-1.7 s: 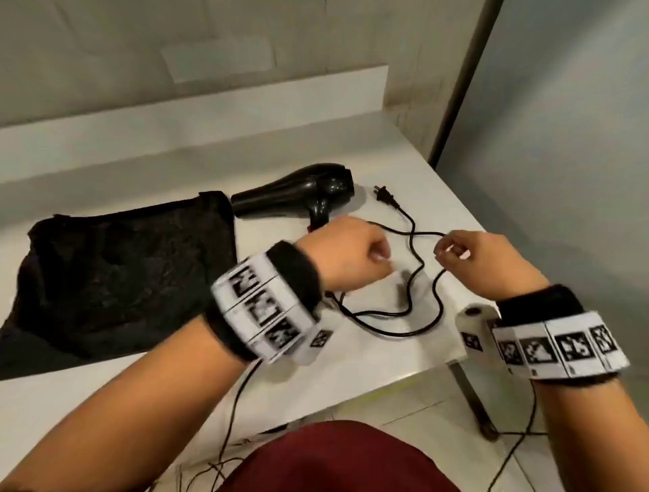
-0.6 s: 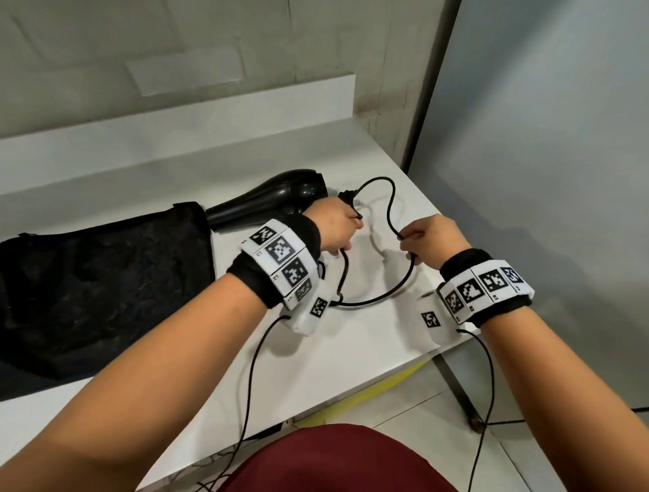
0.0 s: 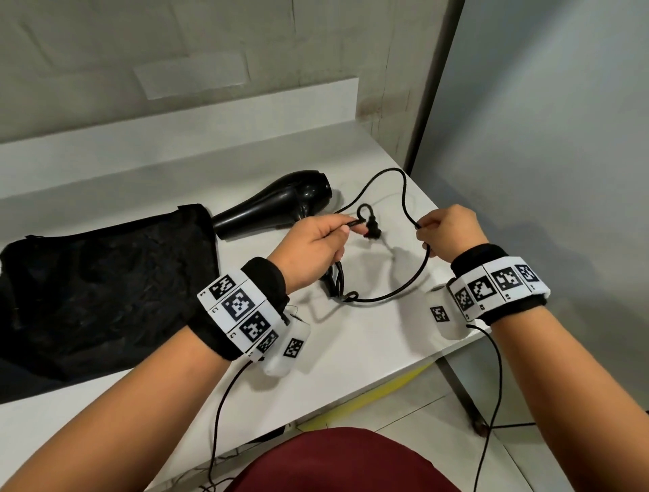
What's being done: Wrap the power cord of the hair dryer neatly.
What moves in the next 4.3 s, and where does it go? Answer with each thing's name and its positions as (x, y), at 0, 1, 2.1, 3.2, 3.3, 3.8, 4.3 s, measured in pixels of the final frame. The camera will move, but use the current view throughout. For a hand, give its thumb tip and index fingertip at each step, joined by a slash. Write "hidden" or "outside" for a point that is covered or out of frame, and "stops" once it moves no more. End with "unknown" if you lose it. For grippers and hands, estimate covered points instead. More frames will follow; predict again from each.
black power cord with plug: (380, 238) (368, 233) (388, 257) (364, 286) (364, 283) (367, 251) (395, 237)
left hand: (345, 224)/(367, 229) (383, 211)/(391, 230) (364, 291)/(366, 284) (349, 277)/(361, 283) (351, 277)/(365, 294) (317, 188)/(322, 206) (353, 184)/(357, 196)
right hand: (426, 233)/(418, 232) (393, 229)/(383, 226) (421, 242)/(411, 242) (390, 291)/(378, 298) (382, 286)/(374, 295) (404, 261)/(392, 264) (410, 238)/(398, 228)

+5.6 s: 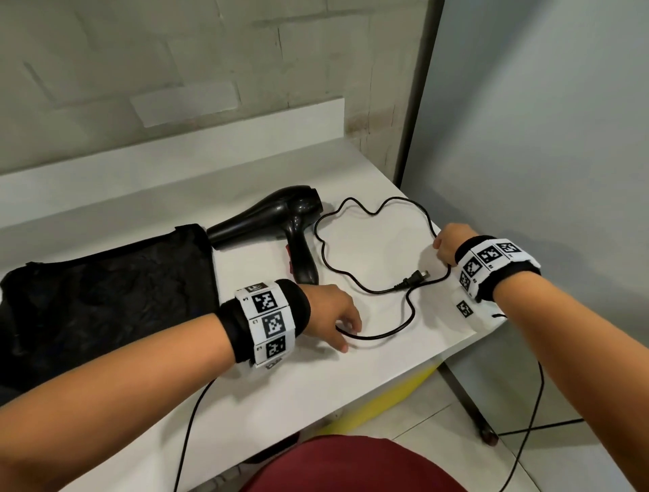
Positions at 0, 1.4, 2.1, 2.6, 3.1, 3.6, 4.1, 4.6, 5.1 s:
black hair dryer: (284, 215) (287, 215) (296, 219) (298, 220) (296, 224) (290, 228) (290, 227) (290, 231) (284, 232)
black power cord with plug: (385, 279) (374, 117) (324, 99) (292, 164) (297, 132) (290, 138) (286, 131) (269, 150) (277, 133)
left hand: (349, 345)/(358, 327) (295, 95)/(317, 98) (260, 76)/(280, 71) (264, 87)/(276, 84) (277, 76)/(319, 134) (272, 107)/(290, 127) (251, 88)/(267, 105) (248, 95)/(267, 94) (270, 89)/(293, 143)
right hand: (446, 248)/(442, 245) (290, 195)/(286, 166) (324, 131)/(328, 88) (300, 171)/(295, 170) (295, 89)/(285, 90) (295, 102)/(292, 120) (320, 152)/(306, 157) (303, 166)/(290, 168) (281, 107)/(273, 111)

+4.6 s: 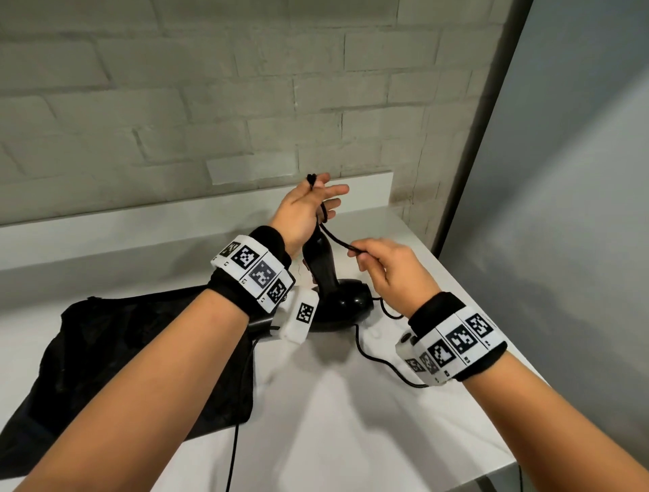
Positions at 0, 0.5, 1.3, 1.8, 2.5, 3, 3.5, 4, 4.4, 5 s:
black power cord with plug: (329, 229) (339, 217) (342, 225) (324, 212) (341, 221) (337, 226) (337, 215) stops
left hand: (318, 180)/(332, 178) (340, 180)/(355, 229) (338, 180)/(333, 214) (307, 181)/(341, 188) (342, 176)/(356, 227) (333, 182)/(333, 227) (322, 174)/(343, 210) (318, 181)/(323, 209) (316, 176)/(333, 202) (313, 178)/(317, 191)
right hand: (360, 250)/(345, 248) (347, 195)/(337, 196) (354, 185)/(343, 209) (351, 254)/(342, 255) (346, 208)/(347, 198) (343, 196)/(334, 222) (351, 192)/(342, 206) (343, 202)/(344, 186) (412, 233)/(411, 223) (453, 369)/(449, 356)

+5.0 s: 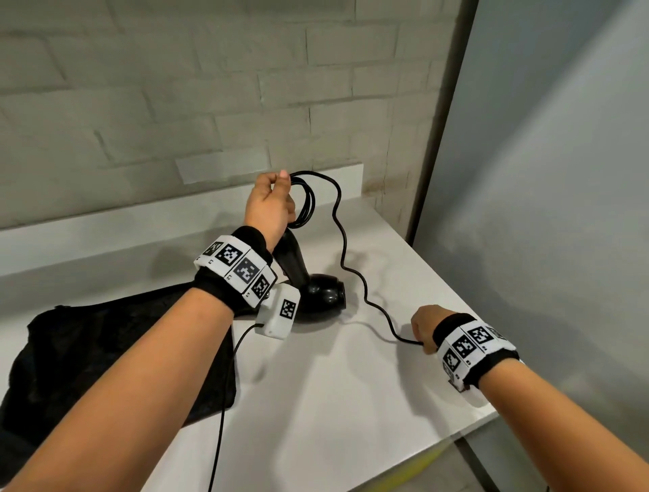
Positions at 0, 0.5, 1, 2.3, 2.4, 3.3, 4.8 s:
black power cord with plug: (307, 203) (303, 197) (305, 203) (309, 204) (309, 204) (306, 201) (304, 218)
left hand: (281, 171)/(285, 182) (282, 175)/(283, 189) (287, 177)/(287, 191) (285, 175)/(305, 176) (286, 175)/(304, 175) (292, 161)/(307, 181) (303, 190)/(315, 189)
right hand: (425, 343)/(422, 332) (363, 239)/(359, 237) (313, 191)/(311, 185) (375, 257)/(374, 262) (383, 268)/(381, 267) (301, 208)/(292, 209) (305, 232)/(294, 233)

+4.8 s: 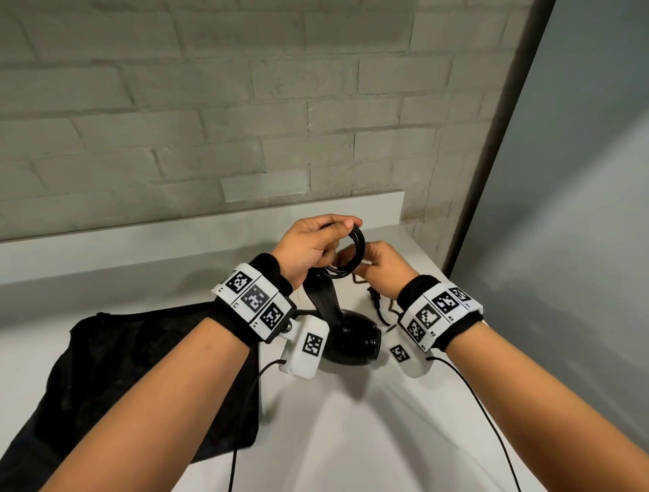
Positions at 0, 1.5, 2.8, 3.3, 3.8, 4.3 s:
black power cord with plug: (346, 252) (349, 249) (345, 242) stops
left hand: (349, 224)/(361, 224) (347, 208)/(353, 237) (341, 205)/(340, 227) (339, 200)/(341, 224) (337, 199)/(343, 222) (332, 197)/(345, 223)
right hand: (344, 265)/(333, 264) (353, 190)/(352, 211) (437, 331)/(429, 314) (429, 289)/(426, 292) (441, 320)/(440, 300) (437, 297)/(425, 298)

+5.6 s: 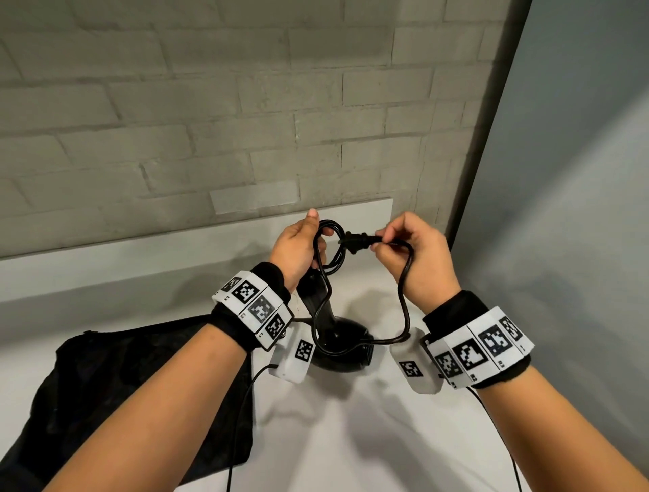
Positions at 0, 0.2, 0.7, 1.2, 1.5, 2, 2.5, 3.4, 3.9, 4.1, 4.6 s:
left hand: (313, 208)/(332, 234) (312, 206)/(333, 232) (316, 208)/(332, 229) (321, 215)/(334, 230) (321, 214)/(340, 233) (316, 225)/(331, 234) (313, 220)/(325, 232) (321, 220)/(330, 230) (332, 234)/(336, 232) (332, 233)/(333, 231) (336, 226)/(338, 236)
right hand: (376, 244)/(385, 241) (361, 253)/(361, 256) (350, 258)/(342, 260) (331, 245)/(338, 219) (332, 253)/(319, 231) (401, 291)/(397, 300) (332, 280)/(320, 267) (339, 270)/(327, 268) (365, 253)/(353, 256) (347, 261)/(338, 265) (360, 208)/(348, 211)

